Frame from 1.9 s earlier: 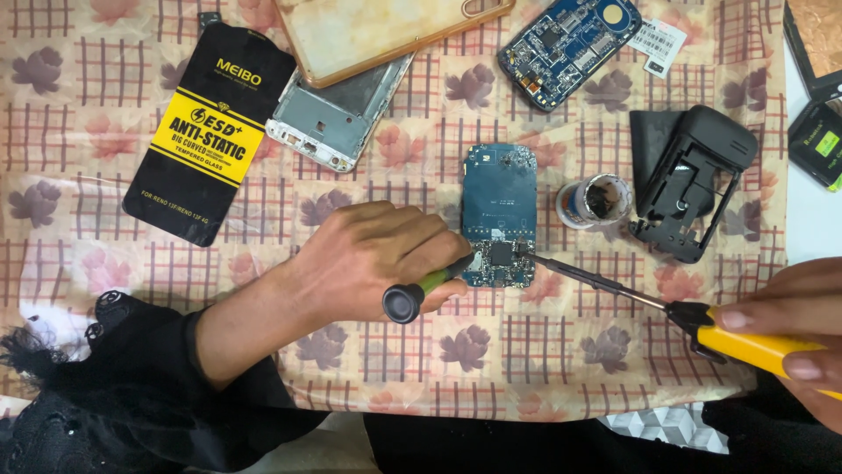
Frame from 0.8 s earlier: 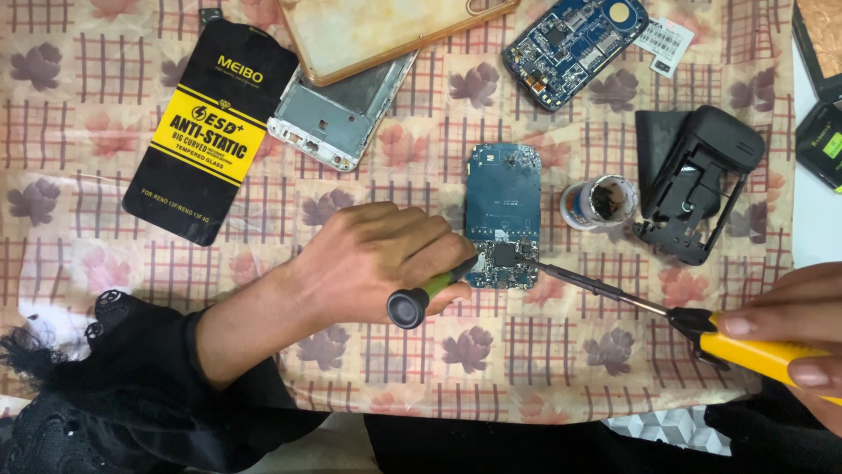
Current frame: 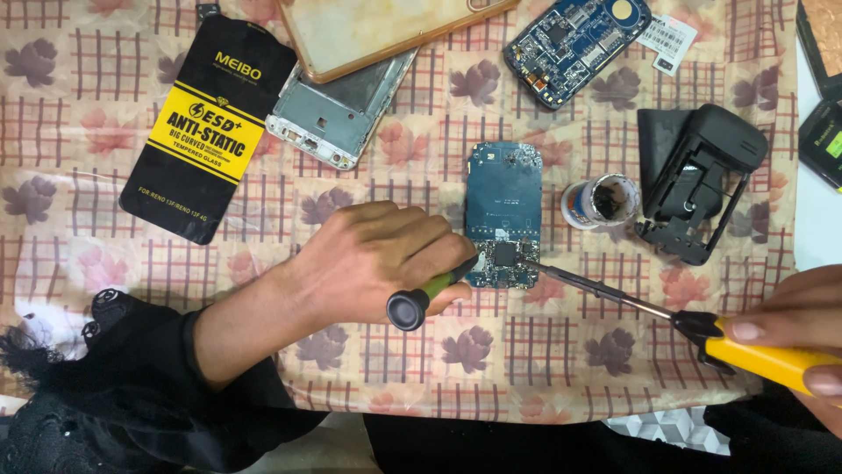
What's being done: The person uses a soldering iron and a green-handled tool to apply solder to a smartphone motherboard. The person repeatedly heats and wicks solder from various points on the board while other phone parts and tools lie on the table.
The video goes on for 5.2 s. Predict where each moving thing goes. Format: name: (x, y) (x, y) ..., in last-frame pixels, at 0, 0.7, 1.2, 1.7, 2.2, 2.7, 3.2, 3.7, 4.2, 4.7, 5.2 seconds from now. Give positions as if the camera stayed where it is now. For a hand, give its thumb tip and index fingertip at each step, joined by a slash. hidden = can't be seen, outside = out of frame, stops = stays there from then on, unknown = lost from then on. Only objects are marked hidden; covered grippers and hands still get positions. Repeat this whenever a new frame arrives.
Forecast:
right hand: (808, 354)/(743, 327) (818, 354)/(753, 323) (813, 358)/(752, 328) (803, 361)/(738, 329) (796, 365)/(753, 334) (820, 359)/(756, 328) (807, 368)/(768, 341) (806, 361)/(746, 329) (815, 355)/(751, 323) (816, 360)/(747, 329) (811, 350)/(745, 321)

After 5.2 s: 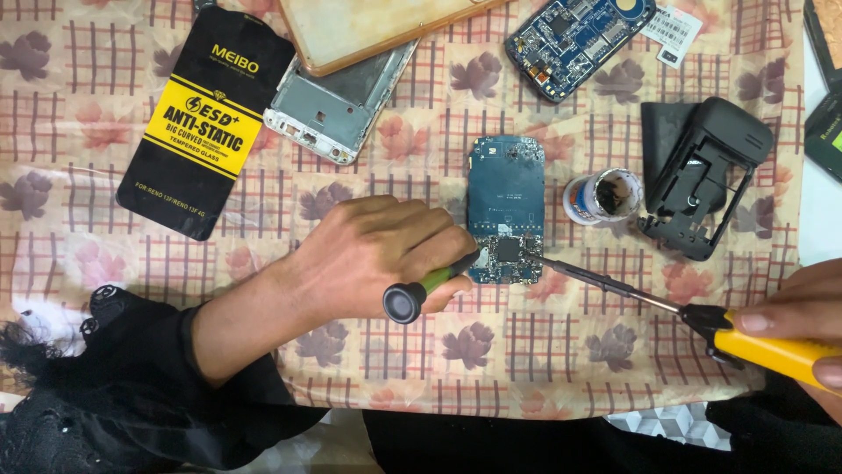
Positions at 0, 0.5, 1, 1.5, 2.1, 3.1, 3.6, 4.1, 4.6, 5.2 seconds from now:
yellow-handled soldering iron: (704, 319) (708, 320) (714, 325) (723, 326) (729, 331) (721, 327) (720, 322) (725, 308) (718, 296) (723, 291)
right hand: (809, 344)/(744, 315) (802, 345)/(741, 318) (811, 354)/(754, 323) (795, 350)/(750, 331) (756, 333)/(758, 357) (810, 352)/(751, 331) (819, 346)/(769, 317) (799, 331)/(782, 304) (786, 327)/(801, 295) (828, 325)/(812, 299)

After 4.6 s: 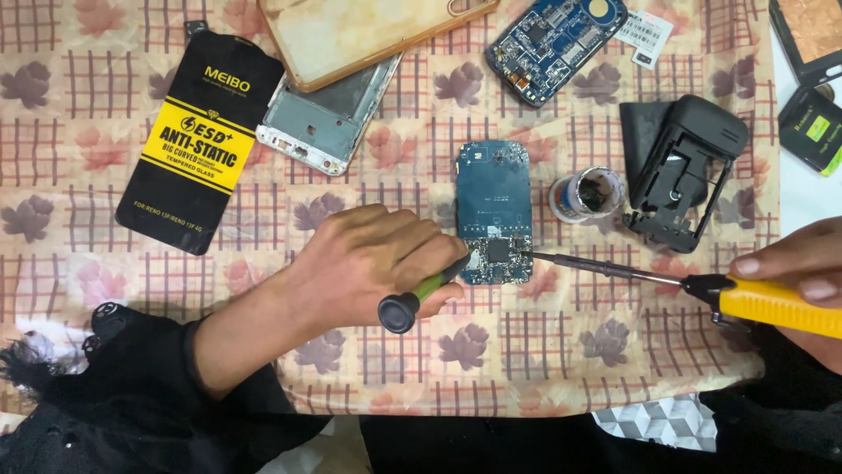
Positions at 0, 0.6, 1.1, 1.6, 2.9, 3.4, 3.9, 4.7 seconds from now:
yellow-handled soldering iron: (707, 287) (710, 282) (715, 288) (722, 298) (717, 301) (707, 321) (707, 319) (713, 311)
right hand: (774, 315)/(786, 283) (812, 311)/(796, 287) (781, 289)/(752, 271) (779, 315)/(753, 290) (790, 340)/(782, 311) (798, 351)/(794, 330) (809, 315)/(763, 304) (802, 319)/(755, 304)

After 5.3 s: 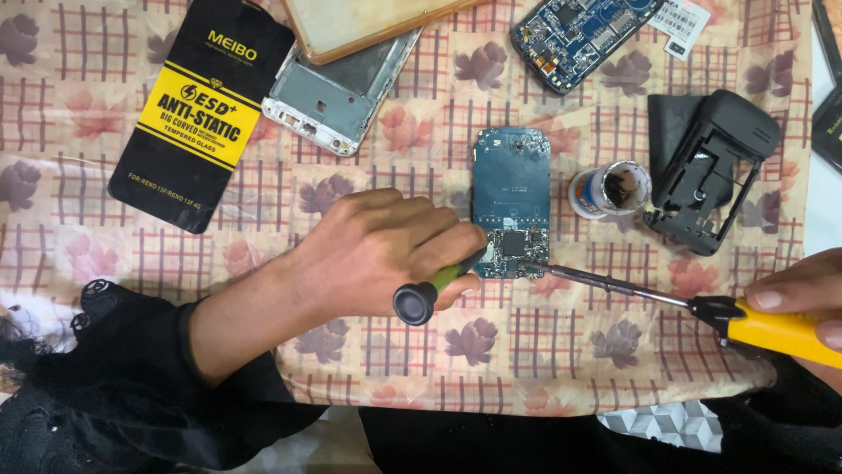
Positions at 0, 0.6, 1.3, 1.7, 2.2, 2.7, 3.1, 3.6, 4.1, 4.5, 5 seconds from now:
yellow-handled soldering iron: (713, 311) (715, 324) (722, 323) (725, 324) (724, 333) (725, 323) (717, 333) (723, 328) (735, 328) (733, 327) (734, 339)
left hand: (479, 270)/(451, 247) (472, 262)/(450, 248) (479, 268)/(453, 248) (472, 258)/(451, 246) (454, 236)/(451, 244) (456, 237)/(450, 245) (459, 242)/(446, 245) (467, 246)/(447, 247) (485, 279)/(450, 249) (484, 275)/(450, 251) (483, 270)/(450, 251)
right hand: (812, 314)/(760, 301) (790, 319)/(735, 306) (741, 311)/(760, 352) (747, 311)/(761, 348) (748, 324)/(760, 359) (748, 314)/(764, 353) (739, 325)/(763, 362) (743, 321)/(752, 358) (747, 325)/(757, 360) stops

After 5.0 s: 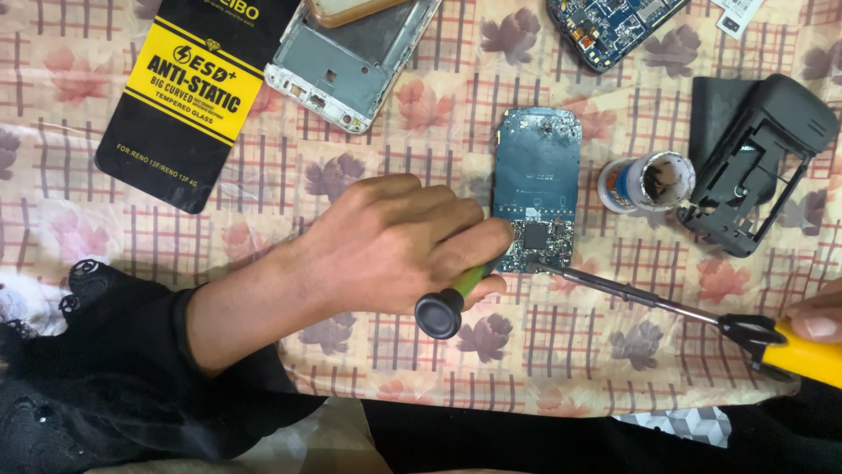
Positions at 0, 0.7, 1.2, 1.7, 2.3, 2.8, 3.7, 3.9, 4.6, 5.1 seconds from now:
yellow-handled soldering iron: (745, 330) (727, 319) (732, 321) (727, 321) (726, 317) (728, 317) (732, 316) (730, 322) (724, 322) (716, 328)
right hand: (756, 322)/(764, 357) (752, 323)/(761, 358) (751, 322)/(759, 358) (754, 320)/(760, 353) (750, 322)/(755, 353) (750, 324)/(752, 352) (749, 326)/(748, 347) (749, 326)/(747, 346) (753, 329)/(737, 340) (805, 366)/(750, 328)

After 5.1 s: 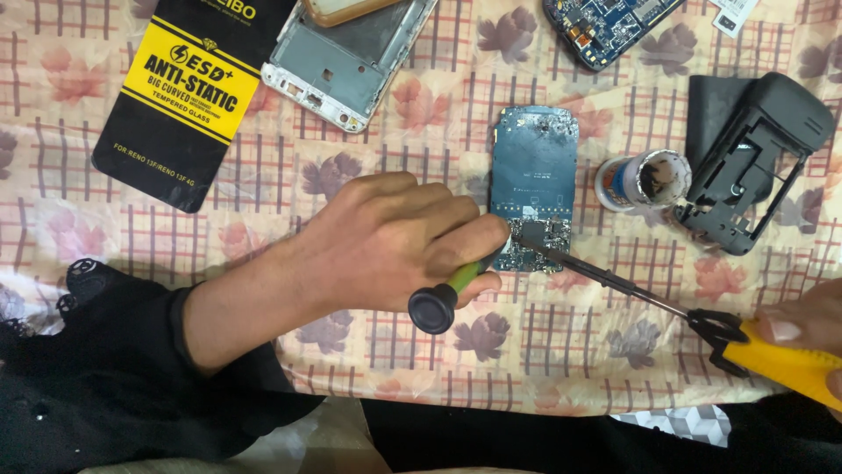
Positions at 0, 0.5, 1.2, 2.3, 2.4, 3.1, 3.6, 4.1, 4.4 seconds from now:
yellow-handled soldering iron: (713, 328) (711, 327) (739, 335) (728, 331) (730, 336) (726, 336) (726, 327) stops
right hand: (801, 366)/(747, 328) (809, 368)/(762, 332) (798, 357)/(747, 318) (793, 342)/(751, 306) (791, 340)/(751, 304) (789, 335)/(755, 299) (785, 330)/(755, 296) (782, 325)/(756, 290) (779, 322)/(756, 288)

